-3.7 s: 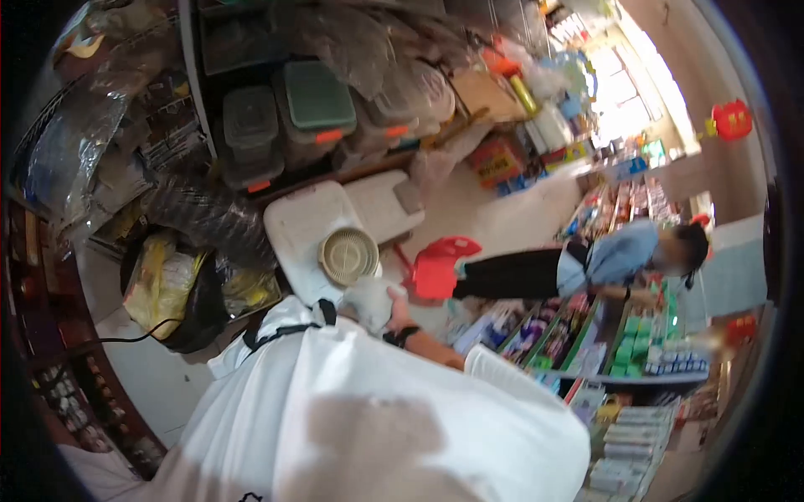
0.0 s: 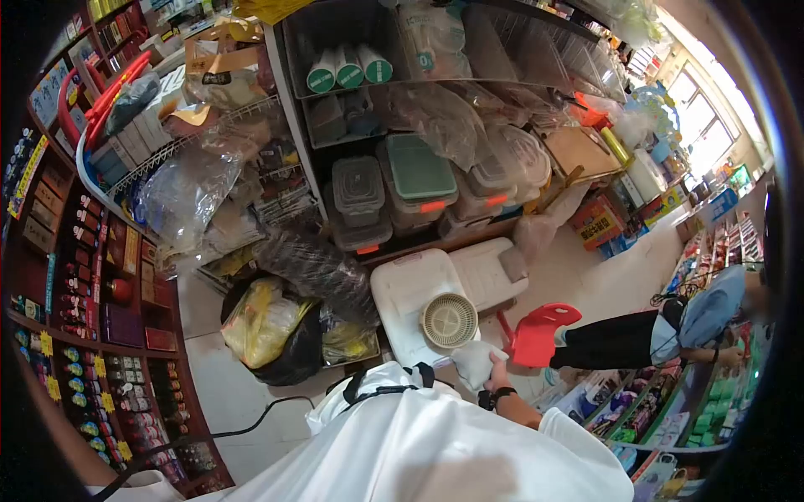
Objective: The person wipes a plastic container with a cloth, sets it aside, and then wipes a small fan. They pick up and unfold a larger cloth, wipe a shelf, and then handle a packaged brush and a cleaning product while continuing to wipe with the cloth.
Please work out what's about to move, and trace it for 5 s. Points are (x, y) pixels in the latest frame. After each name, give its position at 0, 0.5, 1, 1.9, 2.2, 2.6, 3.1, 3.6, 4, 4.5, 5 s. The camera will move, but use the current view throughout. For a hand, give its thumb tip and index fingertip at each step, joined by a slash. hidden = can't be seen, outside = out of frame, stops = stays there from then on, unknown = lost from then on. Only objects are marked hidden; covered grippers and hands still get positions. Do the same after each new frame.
white cloth: hidden hidden (468, 361) (457, 383) (453, 391) (463, 390) (472, 363) (478, 362) (479, 361) (489, 377) hidden

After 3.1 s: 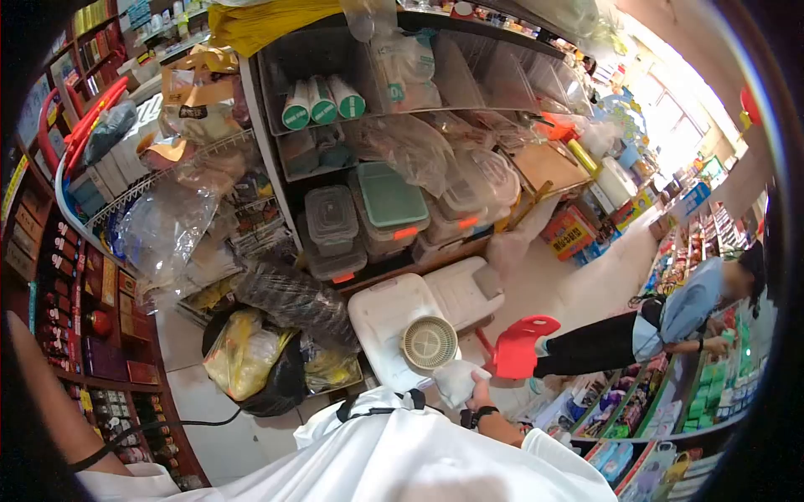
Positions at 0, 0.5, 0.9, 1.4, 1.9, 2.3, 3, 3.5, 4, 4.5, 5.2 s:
white cloth: (456, 382) (462, 380) (462, 379) (474, 393) hidden hidden hidden (463, 437) (465, 438) (480, 441) (480, 433)
clear plastic bin: (315, 149) (315, 149) (315, 149) (315, 149) (315, 149) (315, 149) (324, 148) (325, 159) (355, 258) (379, 309) (380, 313)
brushes in teal-topped packaging: hidden hidden hidden hidden hidden hidden (309, 148) (311, 161) (343, 272) (364, 315) (364, 314)
right hand: (473, 370)/(465, 368) (477, 368)/(469, 368) (477, 367)/(468, 367) (488, 382)/(475, 382) unknown

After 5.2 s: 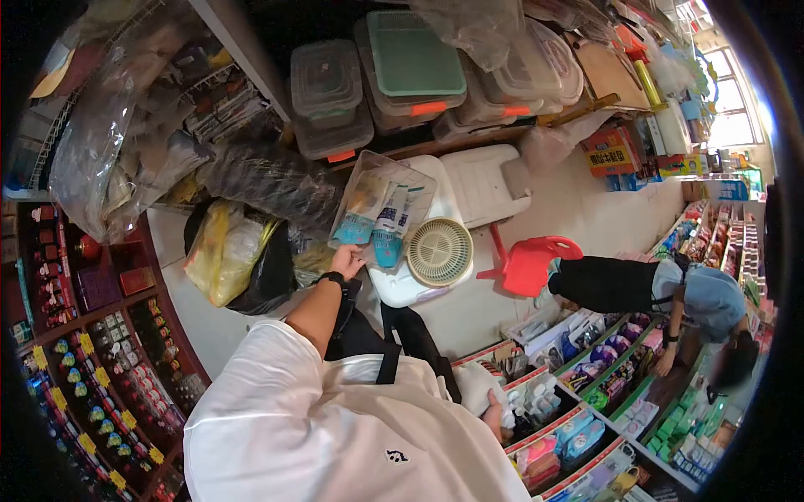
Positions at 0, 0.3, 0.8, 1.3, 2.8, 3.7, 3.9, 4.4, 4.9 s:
white cloth: (475, 388) (475, 380) (474, 385) (469, 385) (494, 340) (501, 381) (506, 359) (518, 266) (315, 273)
clear plastic bin: (383, 210) (385, 199) (385, 201) (398, 201) stops
brushes in teal-topped packaging: (362, 210) (365, 202) (362, 204) (370, 199) (370, 199) (370, 199) (389, 200) (342, 238) (338, 291)
left hand: (359, 244)/(360, 243) (366, 237)/(362, 238) (361, 249)/(353, 240) (369, 220)/(370, 211) (408, 337)/(407, 327) (362, 237)/(357, 223) (372, 215)/(370, 205) (292, 231)/(298, 239) (251, 196)/(278, 145)
right hand: (492, 388)/(479, 383) (494, 381)/(480, 375) (491, 381)/(477, 376) (488, 383)/(472, 376) (515, 332)/(503, 327) (522, 379)/(508, 372) (526, 359)/(513, 350) (556, 273)/(534, 250) (338, 362)/(304, 300)

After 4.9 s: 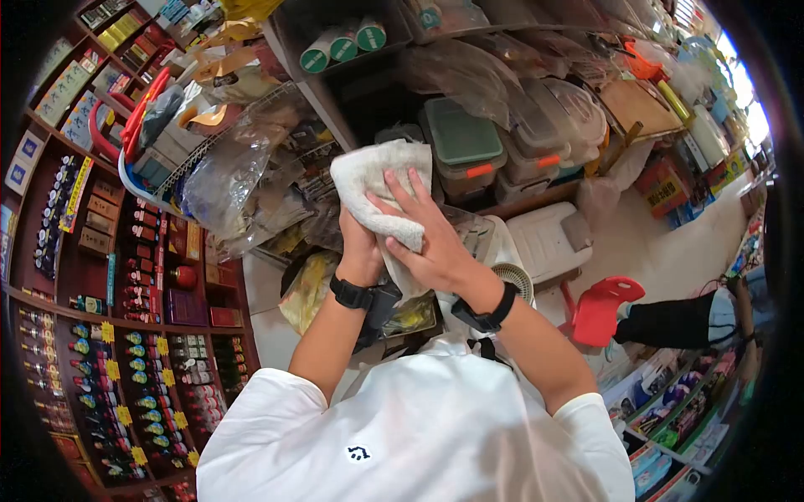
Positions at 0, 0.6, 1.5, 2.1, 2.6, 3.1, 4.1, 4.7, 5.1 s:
white cloth: (381, 188) (458, 263) (447, 223) (398, 282) (347, 244) (398, 302) (365, 304) (363, 303) (303, 259)
brushes in teal-topped packaging: (402, 266) (384, 222) (396, 245) (364, 222) (367, 217) (337, 241) (303, 238) (303, 242) (344, 232)
left hand: (357, 184)/(370, 168) (334, 173)/(376, 157) (379, 242)/(411, 234) (345, 227)/(378, 216) (354, 245)/(381, 233) (317, 243)/(335, 231) (266, 247)/(285, 235) (270, 253)/(288, 240) (332, 296)/(339, 260)
right hand: (387, 240)/(376, 201) (479, 258)/(459, 247) (444, 237)/(443, 223) (416, 304)/(404, 281) (355, 282)/(343, 251) (410, 320)/(398, 302) (380, 287)/(371, 281) (387, 287)/(372, 278) (299, 284)/(295, 256)

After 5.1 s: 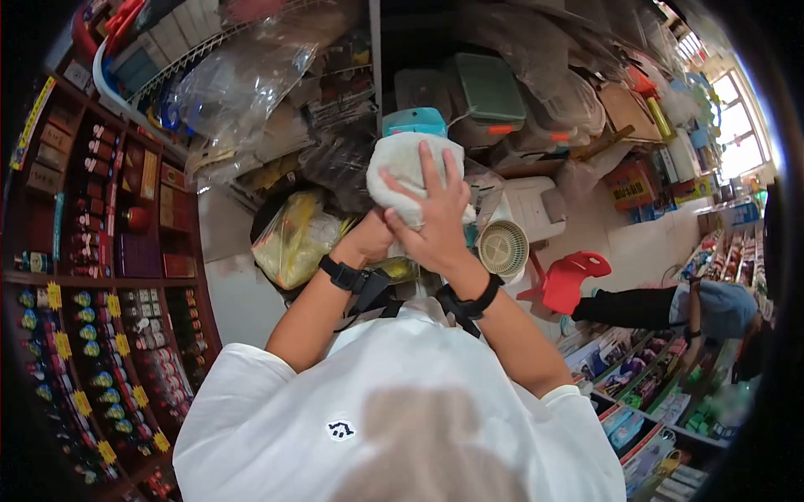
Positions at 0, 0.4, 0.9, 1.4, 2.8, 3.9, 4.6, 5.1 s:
white cloth: (412, 173) (420, 173) (485, 161) (443, 199) (555, 215) (571, 187) (570, 186) (564, 245)
brushes in teal-topped packaging: (416, 157) (412, 204) (423, 207) (430, 249) (539, 192) (552, 199) (547, 227) (531, 196)
left hand: (415, 227)/(418, 186) (411, 238)/(414, 186) (403, 262)/(419, 209) (417, 275)/(438, 227) (545, 204)/(542, 195) (537, 194)/(547, 191) (540, 218)/(551, 213) (525, 192)/(537, 183)
right hand: (398, 206)/(400, 168) (414, 180)/(413, 159) (507, 144)/(497, 145) (442, 204)/(450, 187) (580, 214)/(560, 202) (571, 203)/(574, 179) (581, 193)/(567, 182) (578, 238)/(561, 234)

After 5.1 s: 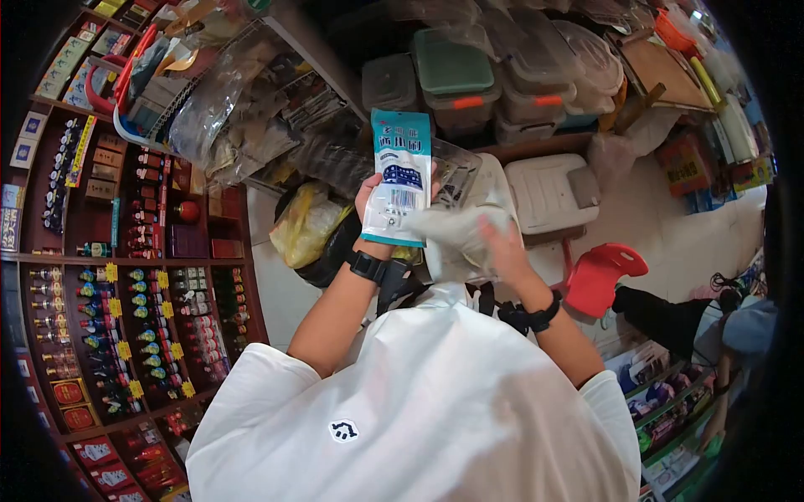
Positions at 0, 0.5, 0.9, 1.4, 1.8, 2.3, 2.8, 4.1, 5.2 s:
white cloth: (456, 235) (447, 174) (491, 215) (534, 215) (556, 171) (461, 222) (516, 200) (553, 290) (528, 349)
brushes in teal-topped packaging: (400, 177) (437, 196) (420, 189) (470, 211) (493, 214) (446, 199) (465, 228) (395, 222) (507, 169)
left hand: (380, 174)/(418, 160) (413, 181)/(442, 173) (393, 182)/(429, 171) (469, 213)/(480, 198) (460, 187)/(501, 198) (402, 178)/(451, 179) (431, 200)/(467, 204) (396, 228)/(405, 217) (499, 186)/(500, 172)
right hand: (474, 225)/(459, 220) (451, 203)/(454, 176) (538, 205)/(506, 194) (575, 208)/(551, 192) (562, 186)/(560, 175) (472, 251)/(470, 228) (533, 203)/(519, 199) (577, 291)/(564, 282) (548, 356)/(537, 346)

